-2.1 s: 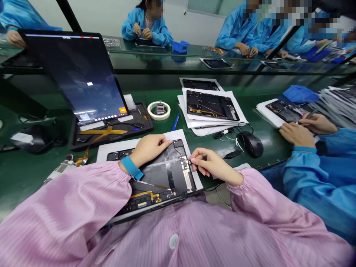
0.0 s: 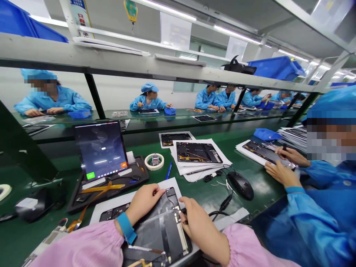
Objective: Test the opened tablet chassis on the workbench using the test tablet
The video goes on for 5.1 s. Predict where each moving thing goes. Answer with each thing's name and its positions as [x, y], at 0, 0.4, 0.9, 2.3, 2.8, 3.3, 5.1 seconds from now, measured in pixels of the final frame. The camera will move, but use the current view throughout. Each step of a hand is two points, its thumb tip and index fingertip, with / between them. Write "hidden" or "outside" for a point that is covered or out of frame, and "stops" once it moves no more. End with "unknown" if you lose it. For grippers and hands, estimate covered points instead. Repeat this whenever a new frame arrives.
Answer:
opened tablet chassis on white sheet: [177, 138] [177, 138] [177, 138] [177, 138] [162, 136] [153, 135] [173, 122]
black cable with right-angle plug: [183, 208] [189, 216] stops
orange flex ribbon cable: [78, 221] [76, 221] [78, 221] [76, 219] [76, 220] [82, 214] [76, 223]
right hand: [185, 215]/[178, 201] [234, 177]/[236, 172] [239, 182]/[240, 175] [185, 147]/[182, 142] unknown

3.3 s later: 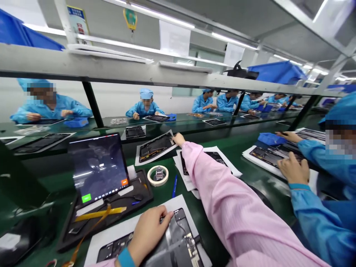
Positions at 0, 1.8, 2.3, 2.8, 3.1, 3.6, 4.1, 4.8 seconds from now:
opened tablet chassis on white sheet: [156, 147] [178, 134] stops
black computer mouse: hidden [250, 196] [248, 195] [247, 199] [246, 201] [244, 206] [244, 206] [246, 200]
black cable with straight plug: hidden hidden hidden hidden hidden [198, 237] [194, 241] [205, 249]
orange flex ribbon cable: [72, 258] outside outside [70, 253] [68, 254] [62, 266] outside outside
left hand: [171, 212]/[165, 224] [171, 214]/[163, 227] [171, 212]/[164, 225] [171, 210]/[165, 216] [171, 210]/[164, 218] [169, 213]/[162, 225] stops
right hand: [169, 136]/[170, 135] [250, 195]/[249, 186] [249, 197]/[249, 188] [188, 242]/[192, 243] [195, 229]/[204, 237] [193, 234]/[190, 227] [190, 242]/[188, 229] [246, 194]/[246, 187]

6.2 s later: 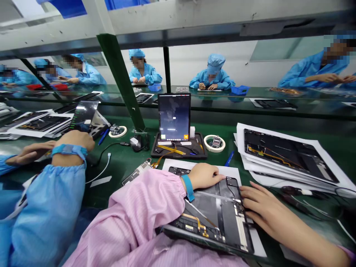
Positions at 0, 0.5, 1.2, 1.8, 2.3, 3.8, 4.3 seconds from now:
blue pen-shaped tool: [229, 159] [229, 159] [229, 159] [221, 161] [223, 158] [267, 199] [217, 160]
orange flex ribbon cable: [157, 163] [157, 163] [172, 183] [172, 183] [172, 183] [175, 185] [175, 169]
left hand: [226, 177]/[216, 179] [227, 178]/[216, 180] [163, 136]/[160, 136] [171, 141]/[169, 132] [184, 148]/[184, 144] [183, 188]/[179, 191] [186, 171]/[183, 174]
right hand: [247, 208]/[242, 209] [253, 211]/[249, 211] [245, 183]/[235, 172] [231, 158]/[224, 155] [233, 158]/[229, 153] [238, 191]/[243, 197] [231, 157]/[225, 151]

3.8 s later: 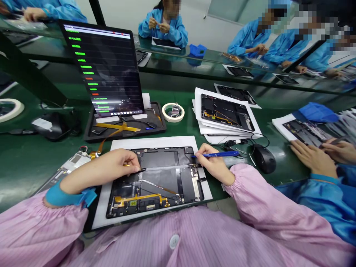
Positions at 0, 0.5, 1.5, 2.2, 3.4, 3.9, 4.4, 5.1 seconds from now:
opened tablet chassis on white sheet: [159, 180] [159, 180] [159, 174] [179, 112] [157, 86] stops
opened tablet chassis on white sheet: [235, 94] [235, 94] [235, 94] [235, 94] hidden [218, 72] [214, 80] [157, 167]
blue pen-shaped tool: [217, 155] [177, 128] [175, 126] stops
orange flex ribbon cable: [131, 167] [127, 150] [121, 142] [93, 148] hidden hidden hidden hidden
left hand: [140, 169]/[136, 172] [140, 149]/[138, 153] [133, 140]/[133, 143] [82, 111]/[88, 111] [134, 135]/[134, 134] [135, 133]/[136, 132] [102, 120]/[107, 119] [128, 140]/[129, 141]
right hand: [196, 154]/[200, 158] [190, 123]/[185, 117] [168, 147]/[171, 141] [203, 108]/[202, 111] unknown

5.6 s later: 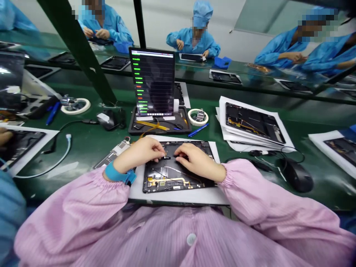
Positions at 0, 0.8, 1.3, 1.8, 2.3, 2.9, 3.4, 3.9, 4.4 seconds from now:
black cable with right-angle plug: hidden hidden hidden hidden hidden hidden [230, 166] [228, 152] [228, 152]
orange flex ribbon cable: [159, 158] [162, 160] [163, 159] [164, 158] [157, 156] [139, 145] [136, 143] stops
left hand: [165, 154]/[164, 156] [164, 156]/[165, 161] [165, 157]/[165, 160] [164, 156]/[164, 158] [163, 108]/[161, 95] [196, 144]/[193, 146] [195, 141]/[190, 142] [201, 147]/[197, 150] [202, 148]/[197, 150]
right hand: [177, 159]/[176, 158] [167, 159]/[170, 159] [170, 158]/[170, 159] [173, 157]/[171, 158] [173, 157]/[173, 158] [222, 189]/[222, 179] [234, 187]/[234, 186] [232, 173]/[225, 171] [229, 172]/[222, 170]

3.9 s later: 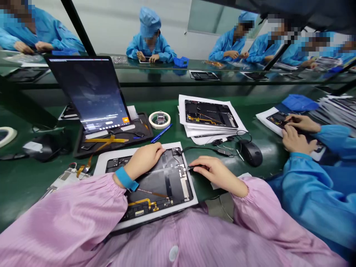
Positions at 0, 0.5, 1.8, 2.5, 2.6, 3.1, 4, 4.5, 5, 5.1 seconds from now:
orange flex ribbon cable: [85, 168] [85, 167] [87, 163] [85, 167] [86, 166] [89, 164] [112, 175] stops
left hand: [164, 150]/[161, 153] [165, 150]/[162, 153] [166, 148]/[164, 152] [165, 150]/[162, 155] [165, 150]/[162, 155] [166, 149]/[165, 153] [86, 122]/[77, 114] [102, 122]/[95, 103] [117, 130]/[118, 114] [124, 132]/[126, 118]

